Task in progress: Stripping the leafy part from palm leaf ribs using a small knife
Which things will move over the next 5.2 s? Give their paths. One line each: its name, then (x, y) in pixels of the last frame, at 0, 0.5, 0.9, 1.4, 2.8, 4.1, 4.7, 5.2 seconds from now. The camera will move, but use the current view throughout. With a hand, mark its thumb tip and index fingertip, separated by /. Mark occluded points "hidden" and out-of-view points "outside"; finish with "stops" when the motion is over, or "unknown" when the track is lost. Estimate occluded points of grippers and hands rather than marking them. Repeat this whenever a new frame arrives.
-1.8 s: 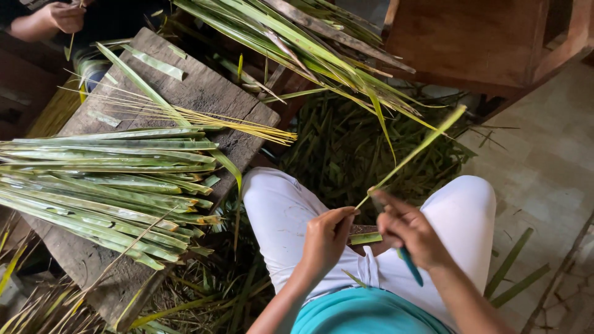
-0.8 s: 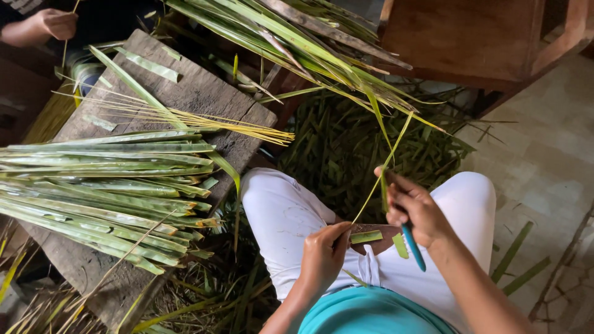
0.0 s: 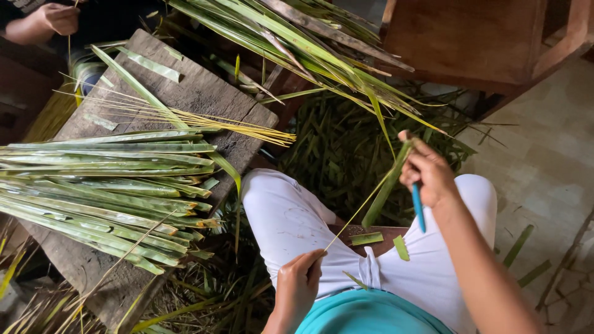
small knife with blue handle: (414, 186) (383, 248) (402, 223) (383, 249) (403, 239) (415, 221) (413, 225) (396, 246)
thin yellow palm leaf rib: (366, 202) (389, 156) (384, 170) (388, 162) (387, 175) (386, 184) (386, 186) (380, 188)
left hand: (319, 260)/(325, 253) (346, 215)/(351, 207) (343, 224)/(349, 219) (347, 222)/(354, 219) (345, 233)/(350, 229) (345, 240)/(353, 239) (343, 243)/(348, 239) (359, 222)/(366, 216)
right hand: (405, 154)/(399, 135) (365, 216)/(359, 192) (389, 191)/(378, 169) (365, 226)/(352, 203) (385, 210)/(374, 188) (404, 190)/(392, 169) (401, 194)/(391, 172) (377, 221)/(367, 198)

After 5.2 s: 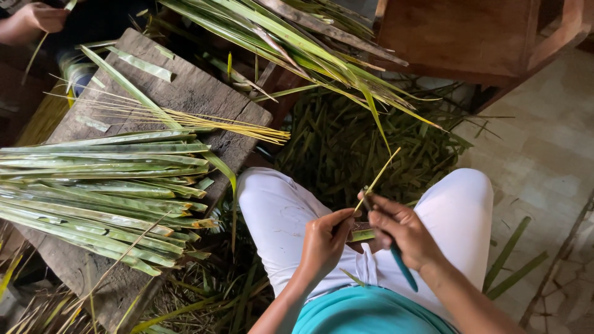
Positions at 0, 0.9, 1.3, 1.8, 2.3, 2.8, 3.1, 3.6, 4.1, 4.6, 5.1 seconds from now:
small knife with blue handle: (390, 242) (383, 251) (402, 221) (394, 239) (398, 228) (395, 232) (387, 247) (412, 217) (397, 231) (388, 251) (404, 225)
thin yellow palm leaf rib: (373, 185) (369, 189) (364, 201) (360, 193) (363, 196) (353, 196) (367, 193) (354, 202) (365, 198) (359, 193) (365, 200)
left hand: (353, 219)/(360, 213) (350, 224)/(357, 219) (344, 235)/(355, 227) (347, 224)/(352, 222) (344, 231)/(352, 225) (337, 229)/(342, 223) (348, 227)/(352, 220) (336, 237)/(344, 233) (346, 231)/(355, 226) (341, 227)/(345, 223) (342, 234)/(348, 227)
right hand: (371, 218)/(361, 195) (364, 229)/(354, 201) (387, 193)/(376, 173) (373, 214)/(365, 189) (382, 198)/(370, 177) (379, 204)/(380, 208) (369, 218)/(359, 196) (404, 180)/(393, 162) (381, 201)/(369, 183) (365, 225)/(356, 198) (391, 192)/(378, 172)

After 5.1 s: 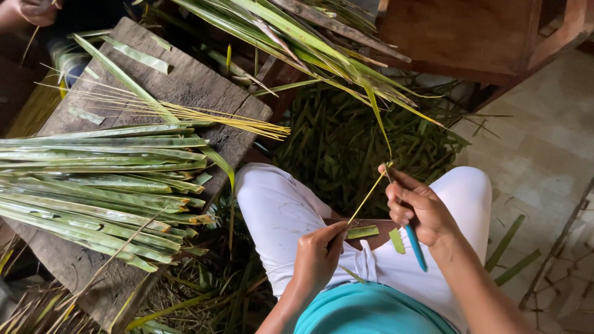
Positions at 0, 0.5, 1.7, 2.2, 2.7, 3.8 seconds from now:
small knife with blue handle: (406, 223) (388, 245) (394, 254) (390, 255) (396, 240) (394, 243)
thin yellow palm leaf rib: (367, 198) (367, 194) (384, 179) (384, 180) (371, 195) (361, 202)
left hand: (343, 232)/(350, 225) (344, 230)/(350, 222) (345, 234)/(351, 230) (343, 235)/(348, 227) (354, 231)/(360, 217) (346, 231)/(355, 222)
right hand: (393, 190)/(380, 169) (372, 212)/(360, 189) (371, 223)/(357, 204) (372, 226)/(359, 204) (381, 211)/(371, 187) (375, 213)/(359, 194)

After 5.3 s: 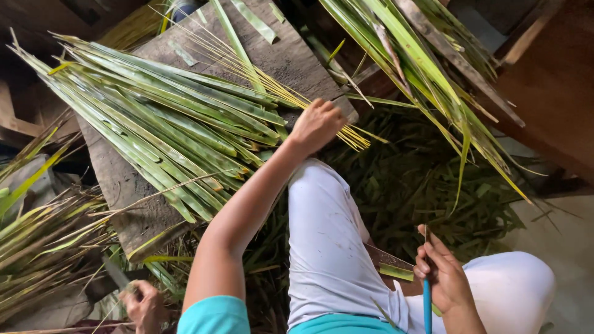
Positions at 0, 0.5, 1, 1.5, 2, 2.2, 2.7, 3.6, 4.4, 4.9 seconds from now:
small knife with blue handle: (426, 281) (424, 280) (423, 276) (420, 280) (412, 278) (409, 278) (408, 286) (431, 310) (440, 300) (446, 293)
long green palm leaf with rib: hidden hidden hidden hidden (182, 145) (181, 143) (345, 134) (532, 179) (556, 192) (561, 191)
left hand: (342, 122)/(342, 120) (332, 134)/(340, 127) (247, 176)/(237, 163) (243, 163)/(228, 147) (216, 173)/(226, 163) (217, 179)/(229, 160) (349, 228)/(354, 238) (415, 264)/(409, 270) (419, 271)/(413, 278) (425, 271)/(417, 283)
right hand: (426, 245)/(420, 226) (418, 246)/(410, 226) (412, 238)/(413, 240) (412, 239)/(408, 250) (415, 239)/(400, 236) (419, 242)/(400, 237) (409, 256)/(398, 242) (420, 277)/(415, 241) (427, 285)/(414, 262) (430, 280)/(424, 254)

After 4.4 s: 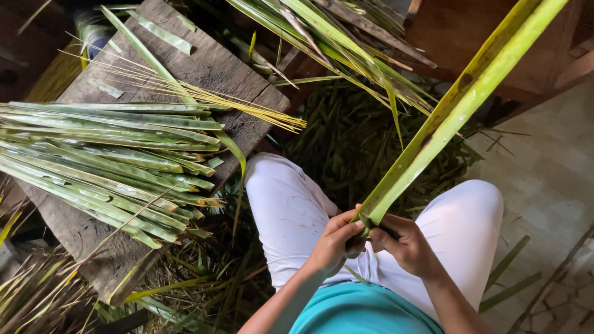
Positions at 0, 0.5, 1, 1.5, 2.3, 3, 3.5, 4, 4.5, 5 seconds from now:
small knife with blue handle: (386, 241) (388, 234) (390, 238) (412, 238) (415, 228) (392, 224) (389, 226) (394, 209) (390, 217) (376, 219)
long green palm leaf with rib: (450, 116) (451, 113) (469, 123) (432, 120) (441, 135) (423, 118) (419, 119) (437, 120) (421, 135) (389, 168)
left hand: (363, 222)/(361, 230) (367, 220)/(362, 233) (361, 225)/(359, 236) (361, 226)/(359, 240) (349, 230)/(348, 241) (338, 229)/(333, 240) (328, 234)/(343, 235) (325, 224)/(332, 207) (343, 220)/(344, 194) (345, 231)/(336, 189)
right hand: (371, 232)/(358, 216) (371, 226)/(363, 205) (372, 235)/(361, 216) (389, 218)/(382, 214) (404, 198)/(397, 174) (385, 198)/(381, 193) (379, 200)/(376, 201) (389, 183)/(389, 169) (388, 181)/(386, 176) (374, 195)/(370, 193)

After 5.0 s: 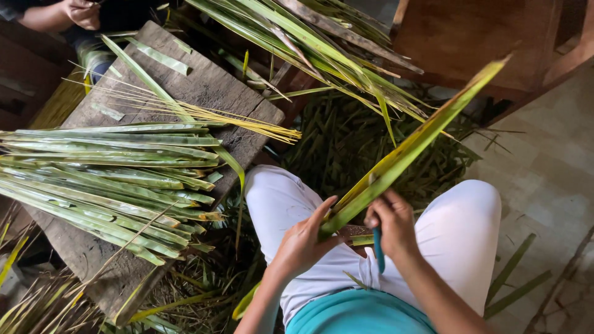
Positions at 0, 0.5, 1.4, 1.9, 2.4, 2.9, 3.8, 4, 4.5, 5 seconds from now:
small knife with blue handle: (376, 225) (380, 226) (374, 240) (377, 235) (395, 221) (390, 232) (434, 200) (386, 236) (403, 220) (373, 237)
long green palm leaf with rib: (385, 174) (380, 173) (358, 204) (352, 218) (348, 218) (332, 203) (340, 189) (335, 198) (360, 198) (374, 201)
left hand: (345, 239)/(335, 198) (342, 233)/(343, 209) (350, 230)/(348, 207) (356, 234)/(354, 207) (343, 231)/(342, 236) (340, 210)/(342, 208) (350, 191)/(346, 185) (357, 193)/(351, 184) (341, 213)/(344, 212) (350, 209)/(351, 217)
right hand: (372, 202)/(369, 200) (373, 203)/(368, 195) (363, 213)/(360, 203) (371, 210)/(366, 203) (393, 189)/(390, 173) (391, 200)/(399, 173) (437, 170)/(446, 172) (383, 204)/(383, 177) (406, 190)/(402, 175) (357, 222)/(354, 219)

